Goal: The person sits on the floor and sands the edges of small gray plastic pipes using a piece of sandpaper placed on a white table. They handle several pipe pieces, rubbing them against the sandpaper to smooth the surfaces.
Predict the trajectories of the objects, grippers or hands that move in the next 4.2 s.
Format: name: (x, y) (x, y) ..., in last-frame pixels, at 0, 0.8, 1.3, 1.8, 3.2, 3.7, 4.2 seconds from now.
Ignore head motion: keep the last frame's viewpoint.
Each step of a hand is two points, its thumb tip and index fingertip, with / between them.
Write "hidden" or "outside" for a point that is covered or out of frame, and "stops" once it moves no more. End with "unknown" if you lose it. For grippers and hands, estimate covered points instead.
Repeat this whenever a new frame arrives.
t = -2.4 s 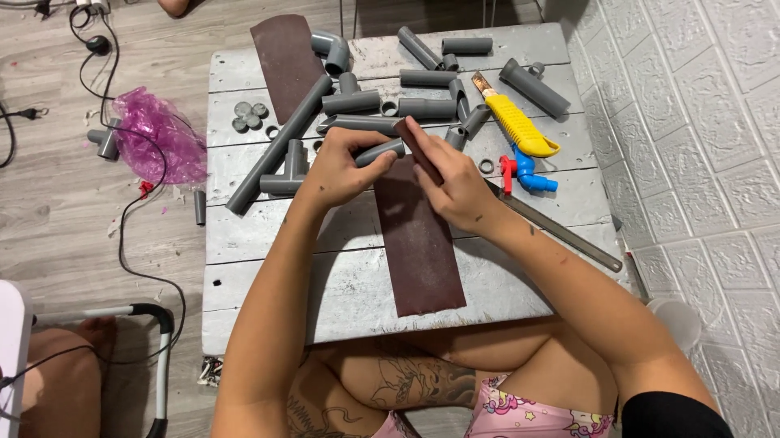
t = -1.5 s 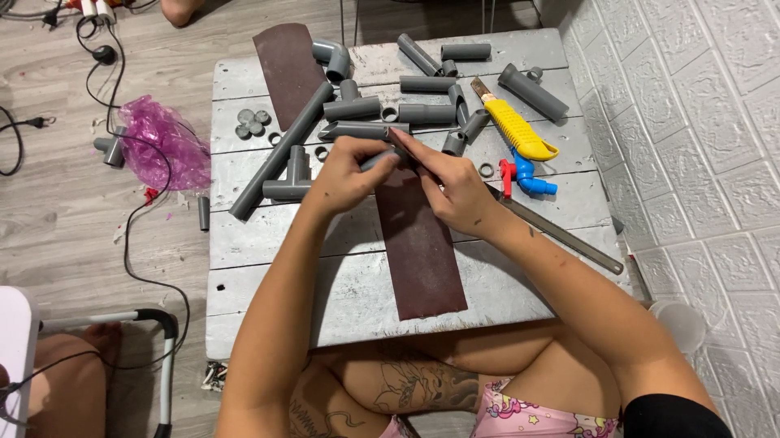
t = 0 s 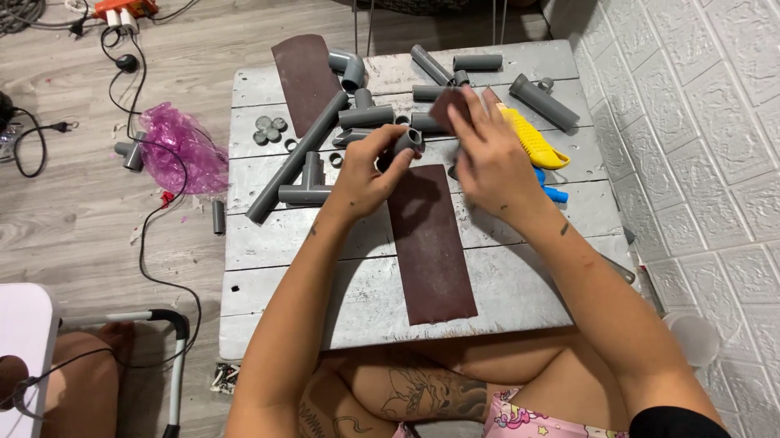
short gray plastic pipe: (401, 147) (436, 158) (439, 189) (430, 195) stops
small brown sanding block: (448, 109) (466, 130) stops
left hand: (412, 151)/(418, 135) (420, 147)/(423, 132) (389, 158)/(400, 153) (286, 126)/(348, 68) (320, 177)/(309, 130) (378, 192)/(385, 183) (394, 193)/(396, 184)
right hand: (461, 152)/(447, 108) (423, 173)/(434, 154) (429, 197)/(430, 178) (425, 210)/(435, 172) (330, 312)/(308, 224) unknown

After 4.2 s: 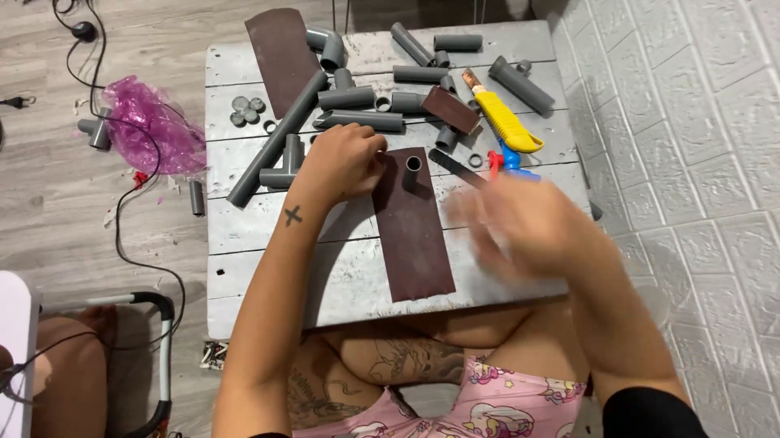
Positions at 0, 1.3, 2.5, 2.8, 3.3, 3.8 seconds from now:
short gray plastic pipe: (412, 173) (420, 160) (397, 196) (398, 192) (401, 190) (386, 190)
left hand: (376, 162)/(379, 153) (394, 186)/(389, 182) (378, 179)/(382, 156) (379, 179)/(383, 150) (387, 242)/(385, 148) (386, 244)/(387, 149)
right hand: (468, 237)/(458, 222) (425, 180)/(402, 151) (402, 207)/(386, 188) (403, 204)/(386, 183) (412, 200)/(386, 185) (402, 196)/(379, 182)

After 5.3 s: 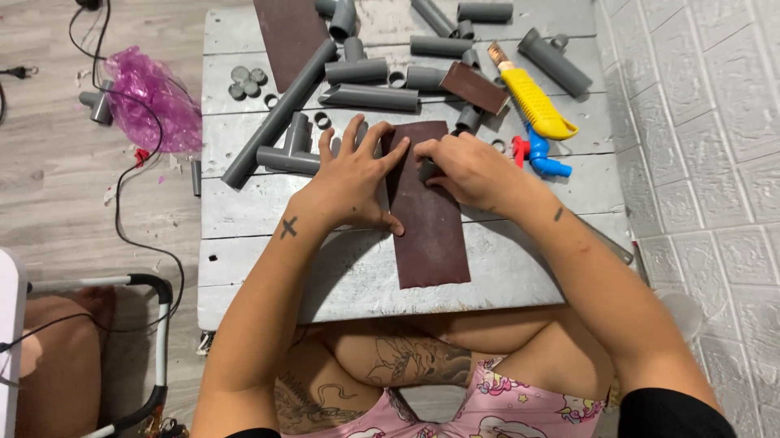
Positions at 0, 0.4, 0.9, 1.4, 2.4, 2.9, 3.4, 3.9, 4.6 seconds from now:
short gray plastic pipe: (429, 169) (423, 167) (414, 170) (416, 164) (425, 150) (432, 158) (435, 160) (427, 173) (430, 179)
long brown sandpaper sheet: (425, 204) (425, 204) (425, 204) (425, 204) (425, 204) (425, 204) (404, 195) (391, 191) (396, 195)
left hand: (399, 241)/(402, 142) (397, 238)/(400, 140) (397, 232)/(400, 139) (397, 235)/(398, 145) (397, 238)/(400, 142) (397, 236)/(398, 139) (379, 228)/(376, 139) (420, 233)/(400, 137) (423, 236)/(398, 134)
right hand: (426, 185)/(417, 153) (427, 182)/(409, 147) (411, 185)/(398, 157) (409, 178)/(398, 153) (423, 162)/(411, 130) (428, 167)/(416, 135) (432, 173)/(419, 143) (424, 187)/(413, 157) (428, 190)/(419, 160)

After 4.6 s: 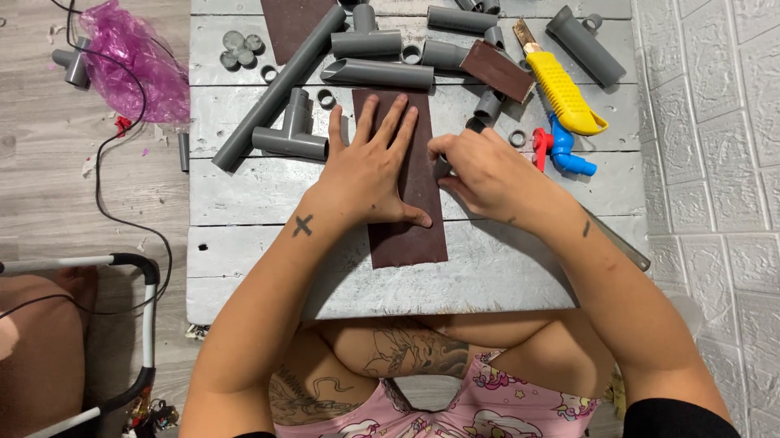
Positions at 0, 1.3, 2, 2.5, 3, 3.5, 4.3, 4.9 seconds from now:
short gray plastic pipe: (442, 167) (436, 138) (437, 155) (438, 154) (437, 153) (434, 177) (429, 145) (428, 146)
right hand: (439, 178)/(433, 145) (432, 156)/(426, 117) (435, 167)/(428, 133) (443, 169)/(429, 142) (441, 170)/(428, 138) (437, 183)/(425, 155) (421, 165)/(417, 126) (423, 165)/(417, 127)

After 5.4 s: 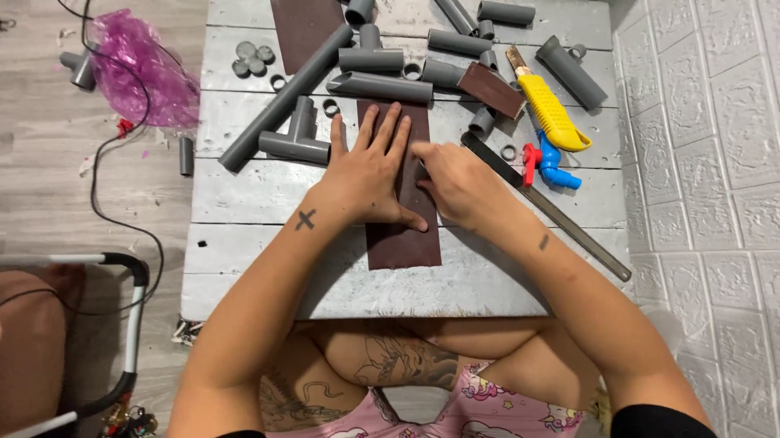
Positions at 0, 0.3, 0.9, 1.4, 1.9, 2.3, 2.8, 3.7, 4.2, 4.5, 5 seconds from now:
short gray plastic pipe: (423, 172) (426, 172) (440, 171) (437, 179) (441, 206) (444, 249) (430, 166) (420, 167) (446, 227) (414, 163) (504, 313)
left hand: (425, 231)/(404, 122) (425, 230)/(404, 121) (425, 229)/(409, 120) (425, 230)/(427, 129) (425, 232)/(429, 128) (425, 231)/(430, 128) (423, 232)/(428, 131) (401, 170)/(417, 129) (396, 168)/(421, 124) stops
right hand: (421, 175)/(413, 142) (424, 180)/(414, 148) (439, 184)/(426, 147) (440, 193)/(433, 160) (447, 219)/(436, 188) (445, 262)/(438, 238) (435, 183)/(425, 144) (426, 184)/(415, 147) (440, 242)/(439, 216) (422, 178)/(413, 138) (477, 330)/(518, 294)

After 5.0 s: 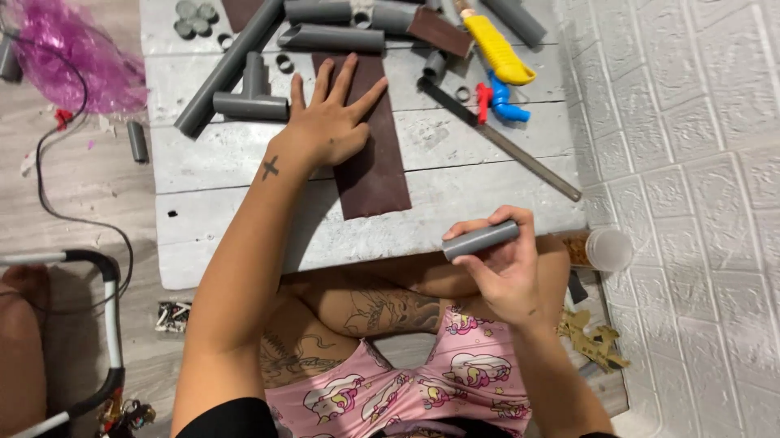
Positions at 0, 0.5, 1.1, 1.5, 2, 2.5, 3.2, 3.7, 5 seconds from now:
short gray plastic pipe: (480, 240) (493, 252) outside (379, 6) (380, 28) (375, 32) (382, 32) (382, 37) (374, 24)
small brown sanding block: (440, 33) (440, 33) (440, 33) (440, 33) (438, 12) (447, 13) (415, 15) (418, 13) (414, 1)
long brown sandpaper sheet: (362, 135) (392, 132) (392, 143) stops
left hand: (360, 126)/(379, 81) (378, 134)/(352, 93) outside outside/(407, 26) (372, 18)/(397, 45) (370, 21)/(394, 48) (386, 24)/(401, 40) (391, 23)/(399, 45) (386, 17)/(394, 30)
right hand: (457, 261)/(490, 219) (514, 263)/(483, 214) (407, 18)/(398, 22) (375, 28)/(380, 36) (456, 34)/(445, 4) (456, 31)/(438, 2) (422, 23)/outside (422, 19)/outside (418, 14)/outside

